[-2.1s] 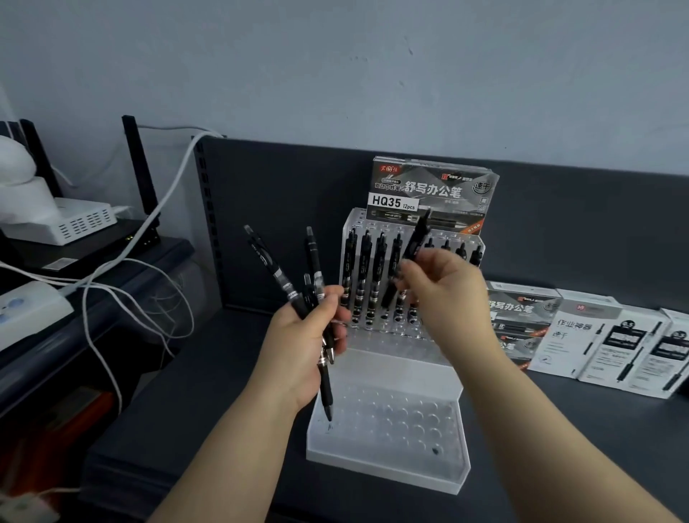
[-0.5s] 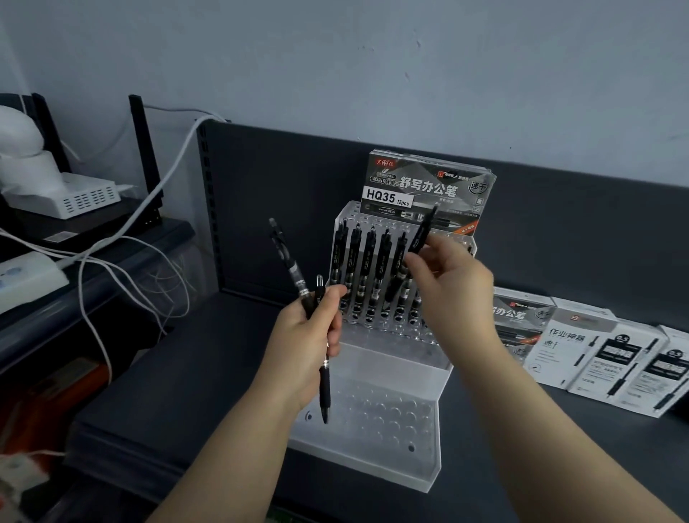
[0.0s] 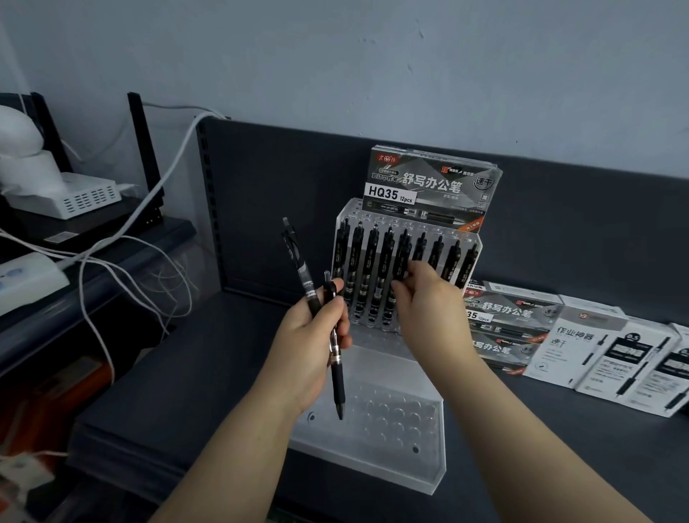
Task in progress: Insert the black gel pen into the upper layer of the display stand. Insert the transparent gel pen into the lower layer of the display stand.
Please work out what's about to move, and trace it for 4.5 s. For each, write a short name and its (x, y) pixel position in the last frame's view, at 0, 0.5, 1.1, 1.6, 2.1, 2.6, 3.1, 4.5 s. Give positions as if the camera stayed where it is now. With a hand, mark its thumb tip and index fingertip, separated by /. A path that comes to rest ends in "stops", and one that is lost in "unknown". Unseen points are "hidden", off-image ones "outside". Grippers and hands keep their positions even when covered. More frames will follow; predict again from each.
black gel pen: (334, 345) (356, 335) (422, 273) (428, 279) hidden hidden hidden hidden
black gel pen: (307, 280) (327, 270) (351, 280) (367, 286) (441, 296) (442, 286) (427, 291) hidden
left hand: (339, 296)/(349, 278) (359, 285)/(377, 272) (338, 281)/(362, 298) (361, 303)/(371, 316) (404, 320)/(416, 318) (392, 341)/(388, 310) (389, 342)/(392, 305) outside
right hand: (397, 275)/(406, 255) (353, 336)/(350, 335) (418, 278)/(419, 274) (411, 291)/(412, 291) (434, 295)/(439, 297) (444, 275)/(441, 267) (432, 288)/(429, 286) outside

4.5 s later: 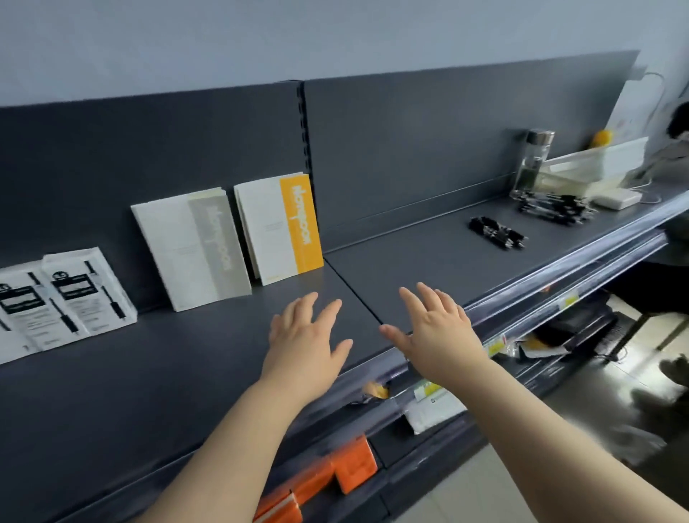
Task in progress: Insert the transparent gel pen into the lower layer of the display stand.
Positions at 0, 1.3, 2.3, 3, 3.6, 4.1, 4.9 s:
bunch of black gel pens: (497, 232) (512, 214) (417, 384) hidden hidden hidden hidden
left hand: (350, 332)/(338, 291) (497, 225)/(494, 222) (313, 377)/(311, 360) outside outside outside outside
right hand: (380, 321)/(401, 280) (500, 226)/(498, 228) (321, 377)/(309, 391) outside outside outside outside

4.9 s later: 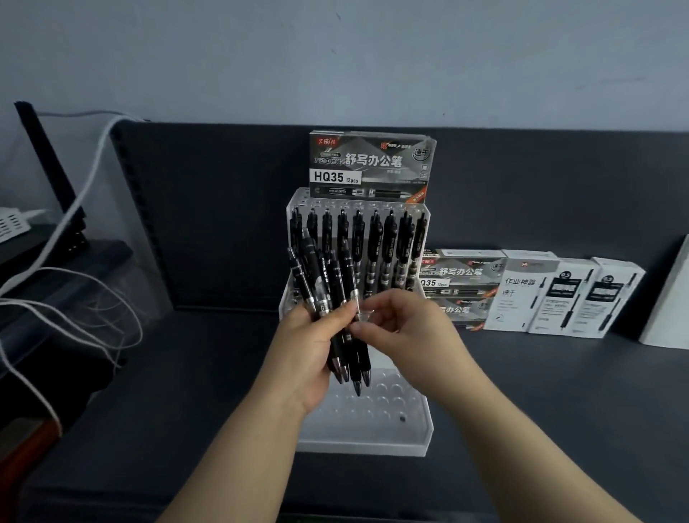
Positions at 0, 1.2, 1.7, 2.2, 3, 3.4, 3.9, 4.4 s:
bunch of black gel pens: (332, 311) (308, 315) (280, 311) (224, 300) (215, 316) (213, 317) (224, 316) (217, 317)
black gel pen: (356, 313) (419, 267) hidden hidden hidden hidden hidden hidden
black gel pen: hidden (330, 326) (310, 318) (280, 282) (294, 261) stops
black gel pen: hidden hidden hidden hidden (231, 316) (230, 318) (246, 317) (324, 242)
left hand: (358, 302)/(362, 289) (336, 306)/(338, 303) (309, 304)/(316, 297) (262, 292)/(263, 282) (229, 292)/(240, 289) (228, 296)/(239, 289) (243, 297)/(259, 292) (232, 298)/(248, 286)
right hand: (350, 323)/(356, 315) (420, 281)/(418, 290) (304, 329)/(312, 326) (274, 292)/(273, 282) (290, 269)/(293, 264) (294, 276)/(304, 283) (248, 322)/(240, 319) (316, 249)/(319, 243)

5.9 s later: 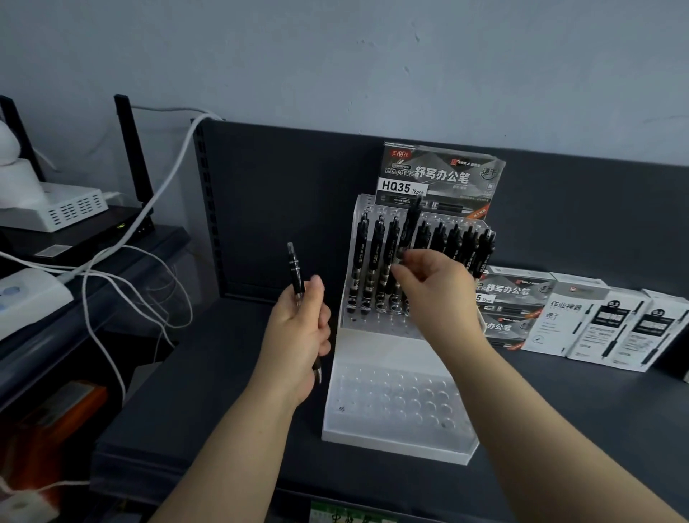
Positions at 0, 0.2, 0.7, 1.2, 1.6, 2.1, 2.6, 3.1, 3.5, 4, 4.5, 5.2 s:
black gel pen: (402, 250) (397, 248) (388, 266) hidden hidden hidden hidden hidden hidden hidden hidden hidden
black gel pen: (304, 311) (308, 309) (322, 303) (364, 303) (423, 248) (413, 268) hidden hidden hidden hidden hidden hidden
left hand: (315, 275)/(329, 290) (303, 276)/(320, 293) (327, 280)/(334, 276) (371, 283)/(372, 279) (365, 305)/(372, 303) (367, 314)/(372, 310) (481, 307)/(459, 290) outside outside outside outside outside
right hand: (397, 258)/(401, 245) (395, 257)/(397, 247) (388, 282)/(387, 288) (354, 315)/(362, 312) (415, 260)/(416, 247) (402, 286)/(403, 297) (500, 312)/(499, 303) outside outside outside outside outside

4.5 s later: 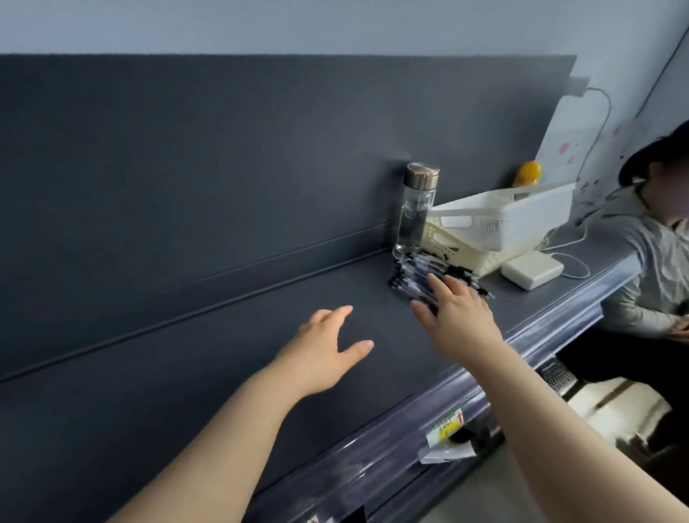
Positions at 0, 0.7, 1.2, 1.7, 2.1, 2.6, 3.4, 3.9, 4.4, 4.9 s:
pile of transparent gel pens: (433, 278) (436, 283) (413, 298) (392, 308) (393, 307) (395, 309) (353, 358) hidden hidden hidden
bunch of transparent gel pens: hidden hidden hidden hidden hidden (347, 321) outside hidden hidden hidden
left hand: (371, 338)/(352, 300) (435, 274)/(398, 269) (402, 284)/(366, 272) (363, 309)/(329, 296) (358, 308)/(348, 303) (350, 312)/(348, 307) outside unknown
right hand: (413, 298)/(430, 270) (437, 272)/(446, 257) (415, 283)/(402, 297) (391, 283)/(396, 278) (390, 294)/(395, 293) (391, 291)/(387, 286) outside unknown

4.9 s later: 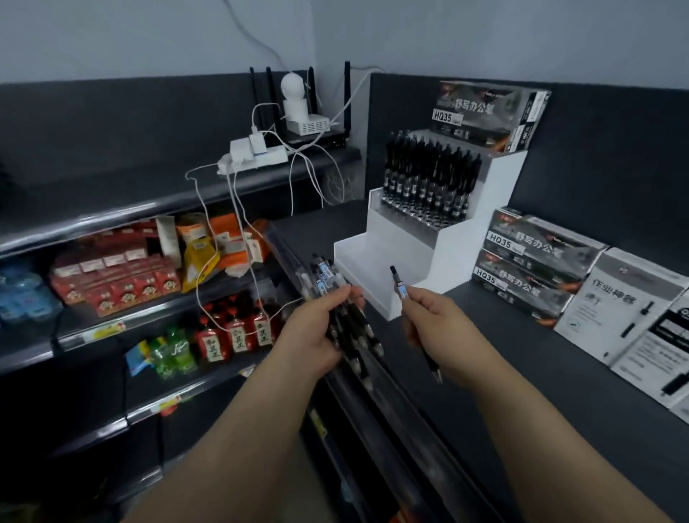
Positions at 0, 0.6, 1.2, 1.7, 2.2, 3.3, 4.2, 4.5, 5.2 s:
bunch of transparent gel pens: (342, 315) (306, 235) (296, 227) (317, 217) (319, 213) (318, 207) (323, 210) stops
transparent gel pen: (415, 321) (367, 214) (359, 206) (359, 214) (348, 203) stops
transparent gel pen: hidden hidden hidden hidden (325, 214) (374, 224) (351, 203) stops
transparent gel pen: hidden hidden hidden hidden hidden hidden (334, 211) (338, 210) (377, 228)
left hand: (352, 292)/(361, 292) (321, 223)/(325, 224) (310, 214)/(317, 216) (331, 207)/(335, 209) (329, 203)/(339, 211) (334, 197)/(336, 197) (338, 207)/(340, 201) (341, 211)/(347, 204) (342, 193)/(347, 198)
right hand: (404, 297)/(401, 317) (372, 203)/(387, 198) (362, 205)/(374, 201) (364, 214)/(369, 219) (331, 209)/(332, 210) (372, 225)/(375, 223) (344, 204)/(341, 206) (339, 201)/(339, 209) (376, 223)/(384, 226)

